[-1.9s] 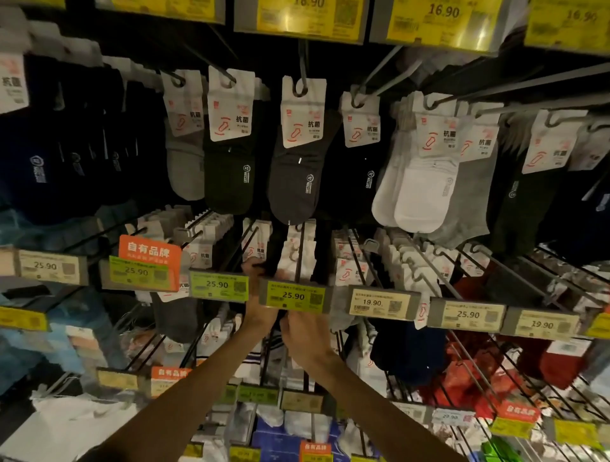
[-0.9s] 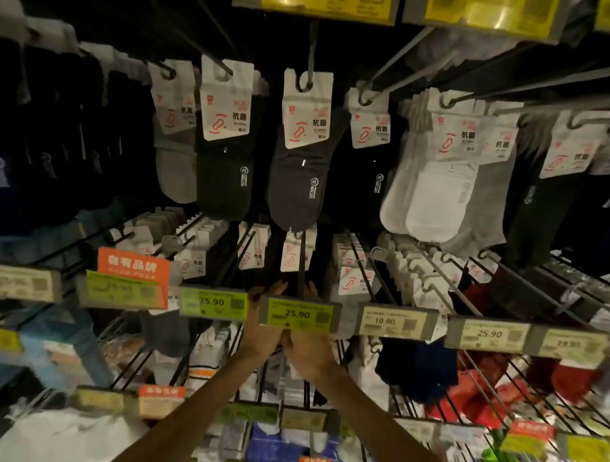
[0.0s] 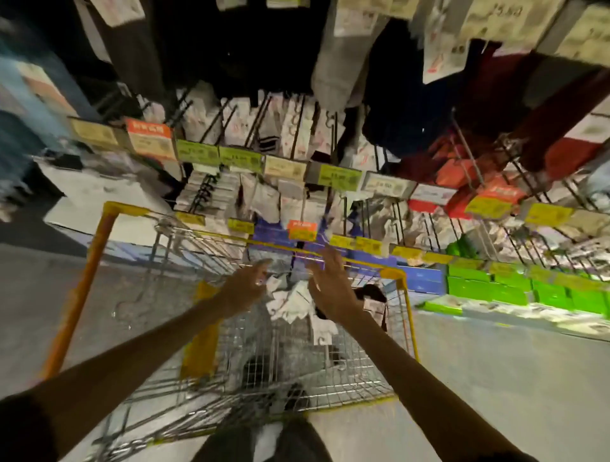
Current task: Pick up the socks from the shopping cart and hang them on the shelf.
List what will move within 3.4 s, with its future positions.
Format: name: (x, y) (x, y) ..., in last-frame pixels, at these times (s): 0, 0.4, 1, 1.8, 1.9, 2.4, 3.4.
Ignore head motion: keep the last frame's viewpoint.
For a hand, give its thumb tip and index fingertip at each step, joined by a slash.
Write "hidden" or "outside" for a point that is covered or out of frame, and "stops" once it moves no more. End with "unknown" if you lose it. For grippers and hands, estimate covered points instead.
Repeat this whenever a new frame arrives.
black socks with white stripes: (362, 300) (362, 300) (362, 300) (347, 307) (347, 311) (336, 314) (293, 326)
left hand: (278, 280)/(270, 252) (297, 328)/(301, 306) (325, 337)/(326, 325) (333, 357)/(335, 350) (332, 354)/(334, 348) (312, 340)/(308, 323) (281, 320)/(289, 322)
right hand: (308, 270)/(309, 268) (335, 341)/(332, 321) (370, 323)/(367, 300) (369, 333)/(364, 322) (367, 330)/(363, 321) (330, 324)/(332, 318) (326, 335)/(340, 309)

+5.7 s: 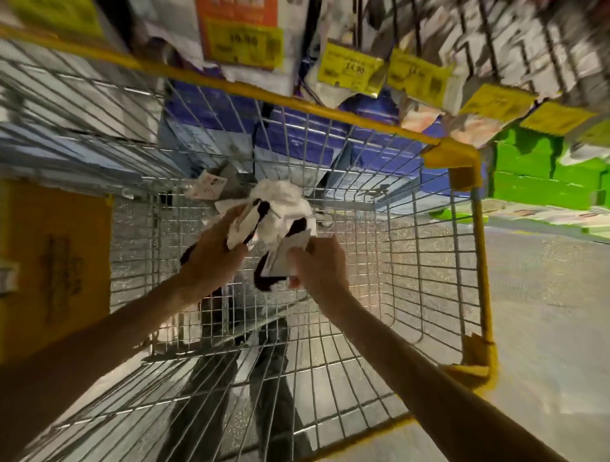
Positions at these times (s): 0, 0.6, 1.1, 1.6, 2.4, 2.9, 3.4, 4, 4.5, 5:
black socks with white stripes: (248, 223) hidden hidden hidden hidden hidden hidden hidden hidden outside
black socks with white stripes: (284, 255) (136, 418) hidden hidden hidden hidden hidden hidden hidden hidden
left hand: (251, 243)/(258, 217) (179, 380)/(203, 301) unknown
right hand: (295, 252)/(288, 256) (191, 235)/(161, 267) unknown

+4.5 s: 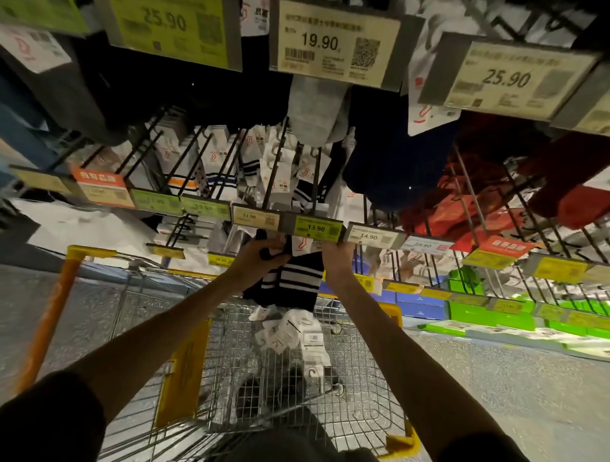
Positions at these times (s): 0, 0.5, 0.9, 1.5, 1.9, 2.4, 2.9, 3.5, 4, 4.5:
black socks with white stripes: hidden hidden hidden (261, 291) (258, 290) (255, 286) (277, 293) (301, 279) (298, 271) (304, 285)
black socks with white stripes: (267, 276) (261, 272) (277, 303) (299, 301) (297, 280) (303, 248) (312, 198) stops
black socks with white stripes: (302, 271) (312, 209) (311, 201) (311, 201) (311, 201) hidden hidden hidden hidden hidden
left hand: (287, 257)/(287, 252) (261, 270)/(255, 238) (284, 297)/(271, 252) (268, 285)/(278, 278) (262, 281)/(273, 272) (252, 290)/(264, 274) (272, 305)/(266, 257) (296, 268)/(300, 240) (294, 252)/(296, 234) (301, 275)/(300, 262)
right hand: (319, 238)/(317, 236) (315, 237)/(317, 231) (290, 280)/(291, 280) (307, 279)/(315, 267) (309, 250)/(316, 247) (326, 239)/(324, 235) (320, 261)/(315, 261) (314, 265)/(317, 258) (312, 249)/(314, 245) (315, 263)/(316, 262)

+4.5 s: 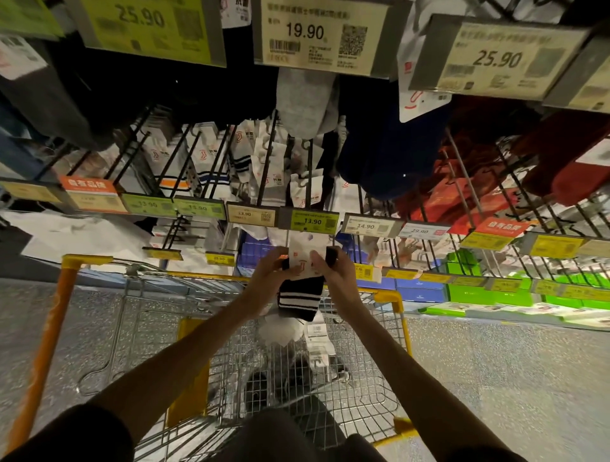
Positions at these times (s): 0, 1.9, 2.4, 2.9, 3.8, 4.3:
black socks with white stripes: (304, 278) hidden (311, 193) stops
white socks with card label: (317, 341) (317, 341) (317, 341) (317, 341) (316, 337) (299, 365)

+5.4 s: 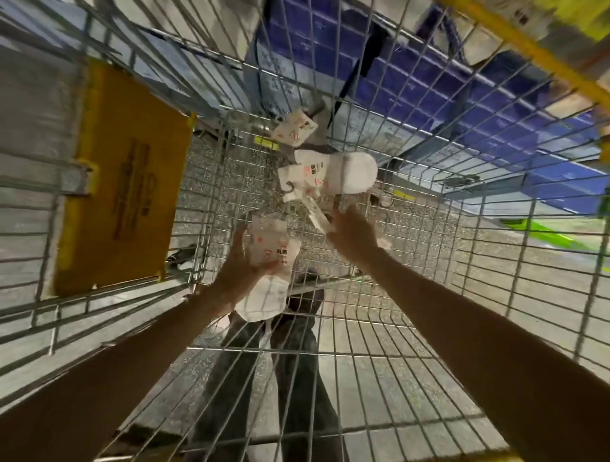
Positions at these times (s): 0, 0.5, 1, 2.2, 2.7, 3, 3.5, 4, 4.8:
white socks with card label: (266, 270) (252, 262) (256, 252) hidden hidden hidden hidden hidden hidden
white socks with card label: (324, 217) (308, 260) (309, 241) hidden hidden hidden hidden hidden hidden
left hand: (280, 273)/(255, 225) (260, 269)/(271, 260) (296, 237)/(304, 251) unknown
right hand: (334, 223)/(333, 203) (307, 243)/(302, 238) (313, 217)/(327, 196) unknown

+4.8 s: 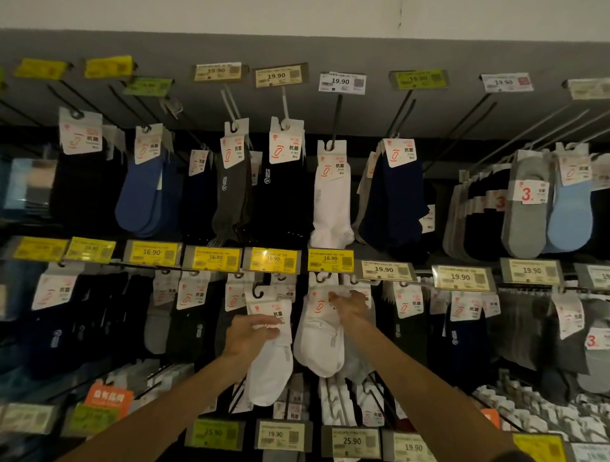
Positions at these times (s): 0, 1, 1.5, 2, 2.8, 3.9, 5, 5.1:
white socks with card label: (269, 348) (314, 366) (329, 336) (317, 332) (327, 327) hidden hidden hidden
white socks with card label: (323, 326) (322, 286) hidden hidden hidden hidden hidden hidden
left hand: (278, 334)/(280, 324) (321, 349)/(302, 300) (332, 311)/(312, 274) (320, 303)/(313, 277) (323, 301)/(313, 279) outside outside outside
right hand: (331, 292)/(340, 294) (335, 320)/(335, 314) (343, 282)/(345, 275) (323, 301)/(326, 285) (328, 316)/(324, 290) outside outside outside

